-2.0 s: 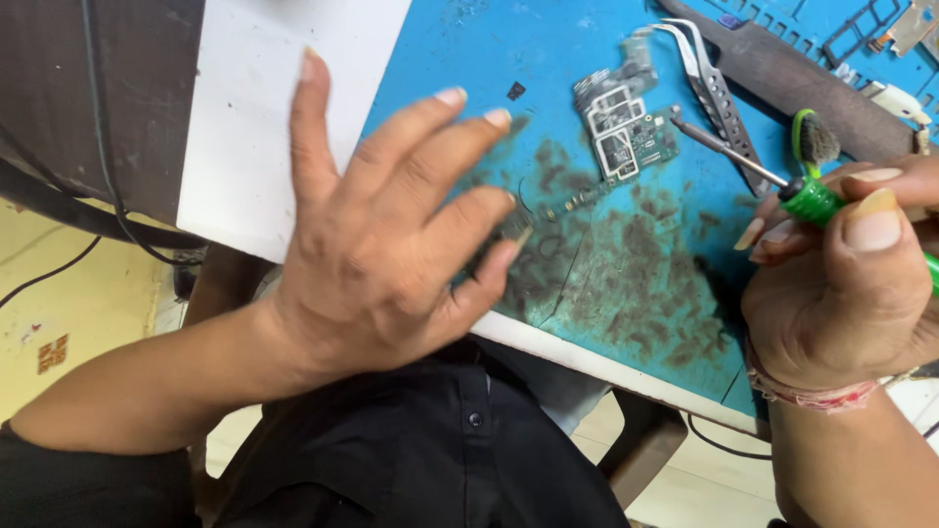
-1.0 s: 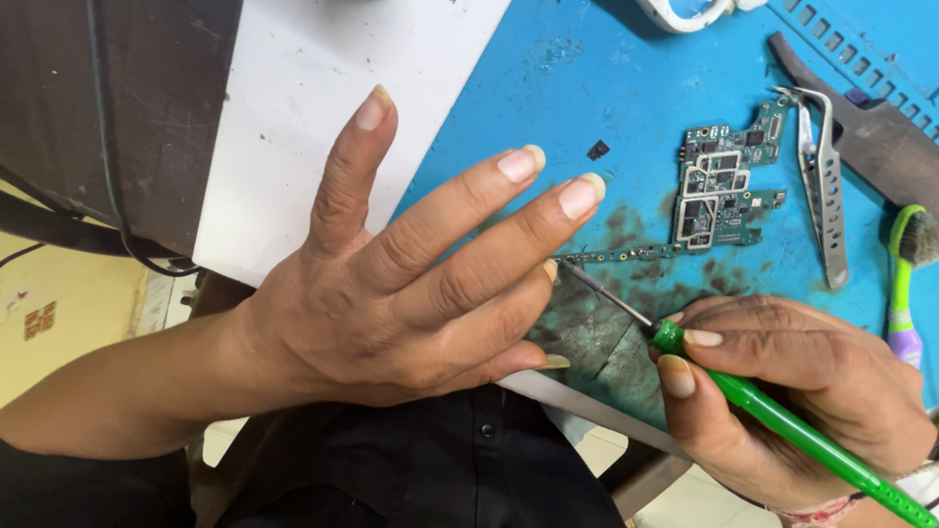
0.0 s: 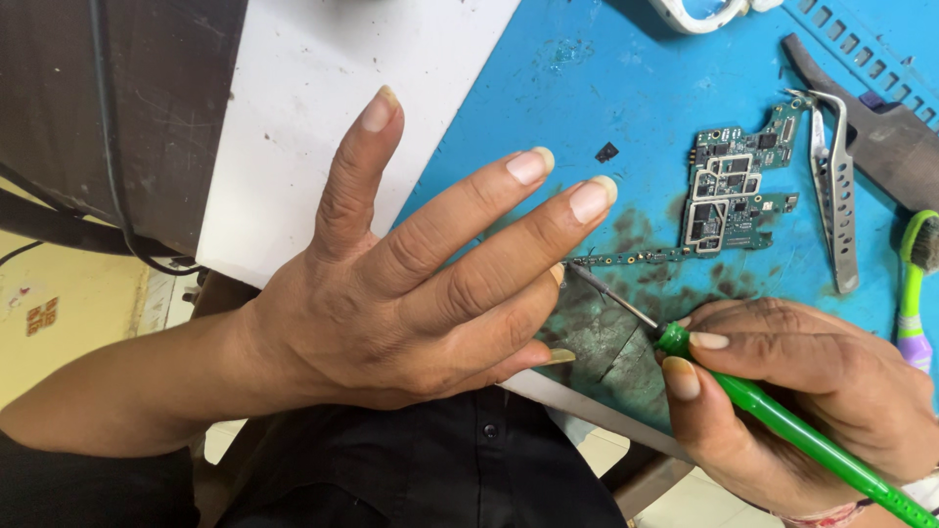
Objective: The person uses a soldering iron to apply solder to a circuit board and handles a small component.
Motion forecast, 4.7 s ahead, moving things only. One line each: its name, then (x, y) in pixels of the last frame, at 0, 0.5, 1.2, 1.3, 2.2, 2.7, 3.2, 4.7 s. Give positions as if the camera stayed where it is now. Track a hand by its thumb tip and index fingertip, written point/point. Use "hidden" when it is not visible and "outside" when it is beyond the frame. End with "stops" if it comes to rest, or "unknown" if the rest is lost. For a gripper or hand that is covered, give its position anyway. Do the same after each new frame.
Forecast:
left hand: (508, 335)/(487, 290) (509, 330)/(489, 294) (508, 334)/(493, 295) (508, 334)/(493, 295) (510, 336)/(495, 297) (508, 340)/(495, 299) (511, 344)/(497, 295) (515, 344)/(510, 288)

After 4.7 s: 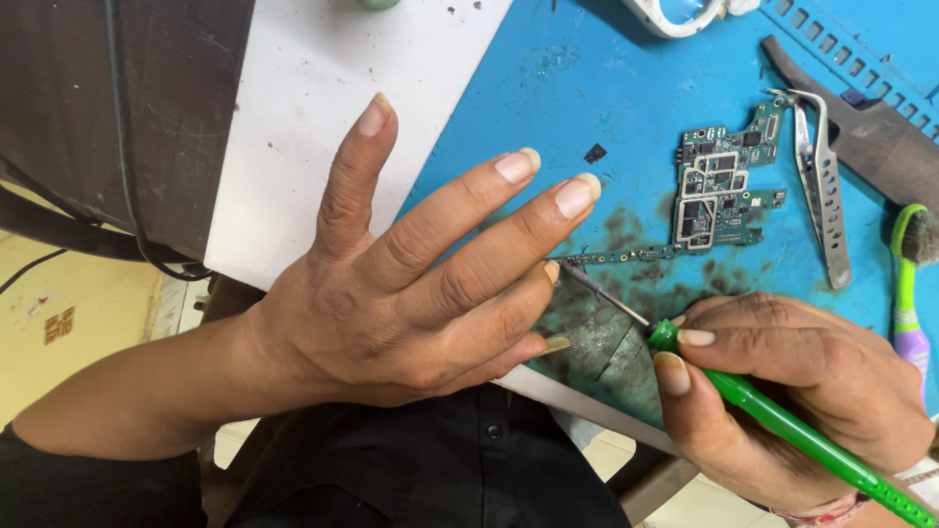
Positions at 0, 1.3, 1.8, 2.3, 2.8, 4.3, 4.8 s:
green soldering iron: (738, 393) (839, 278) (768, 331) (841, 431) (782, 404) (701, 493) (700, 489)
green phone circuit board: (713, 191) (592, 209) (591, 258) (625, 208) (604, 232) stops
curved metal tweezers: (823, 185) (703, 170) (682, 200) (820, 213) (810, 224) stops
flat dark metal blade tool: (876, 144) (876, 144) (737, 244) (870, 295) (823, 264) stops
left hand: (509, 341)/(503, 287) (499, 370)/(535, 356) (517, 265)/(565, 255) (498, 242)/(564, 239) (492, 373)/(515, 332) (495, 359)/(481, 320) (489, 354)/(477, 320)
right hand: (668, 350)/(704, 329) (753, 281)/(846, 244) (732, 312)/(775, 285) (802, 397)/(887, 318) (760, 400)/(772, 387) (653, 437)/(680, 440) (652, 437)/(678, 440)

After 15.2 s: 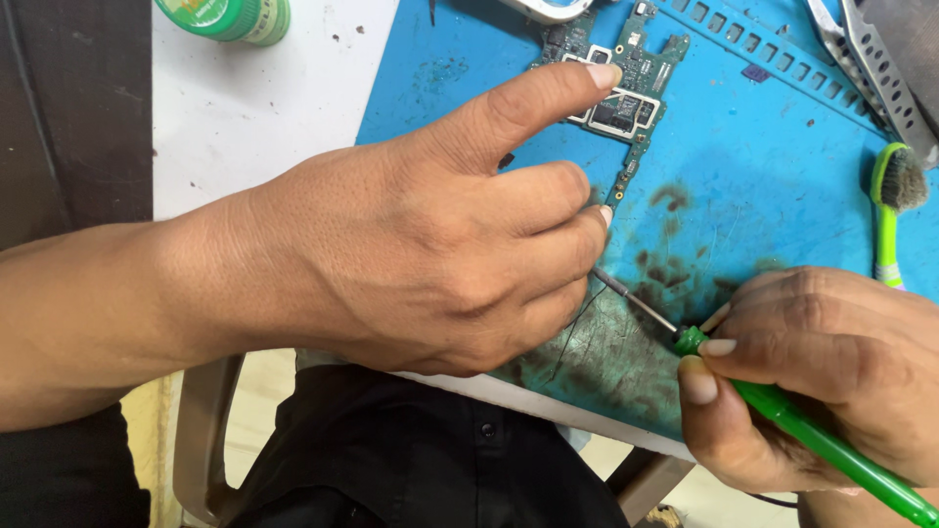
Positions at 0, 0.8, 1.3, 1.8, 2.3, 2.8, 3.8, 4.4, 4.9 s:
green soldering iron: (764, 397) (764, 400) (767, 403) (763, 403) (761, 412) (803, 373) (760, 399) (755, 395) (751, 405)
green phone circuit board: (621, 100) (622, 100) (622, 99) (620, 99) (624, 100) (601, 94) (617, 94) stops
left hand: (512, 256)/(489, 232) (510, 256)/(492, 232) (511, 252)/(494, 232) (507, 258)/(494, 233) (508, 254)/(497, 230) (505, 252)/(482, 238) (494, 238)/(475, 234) (496, 236)/(468, 238) (501, 231)/(461, 238)
right hand: (696, 339)/(731, 334) (691, 343)/(729, 340) (693, 346)/(728, 340) (691, 344)/(727, 337) (689, 353)/(725, 346) (748, 334)/(787, 329) (687, 333)/(728, 331) (682, 333)/(720, 328) (677, 342)/(712, 339)

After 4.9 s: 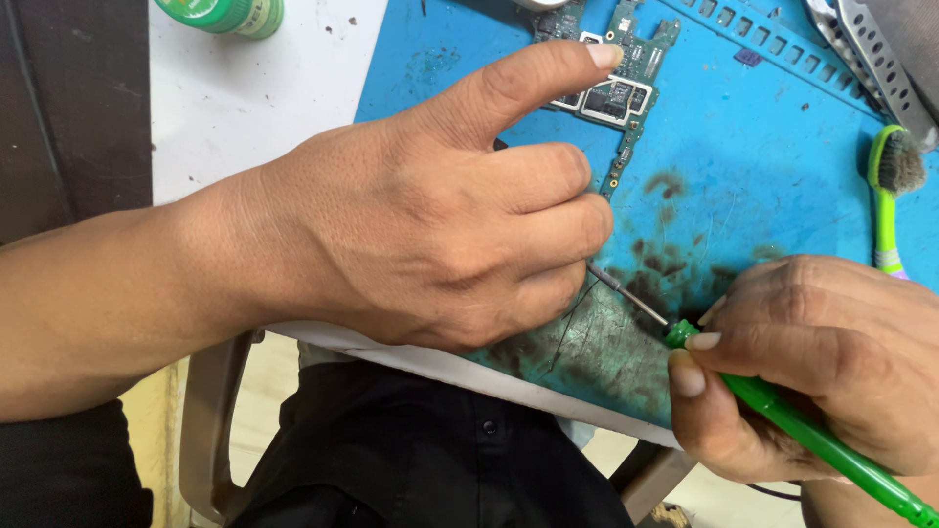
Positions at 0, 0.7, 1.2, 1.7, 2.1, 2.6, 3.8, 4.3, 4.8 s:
right hand: (679, 333)/(715, 327) (695, 327)/(730, 313) (682, 338)/(716, 332) (682, 330)/(719, 325) (680, 334)/(713, 328) (685, 328)/(722, 322) (681, 339)/(714, 335) (682, 327)/(720, 323) (677, 339)/(708, 336)

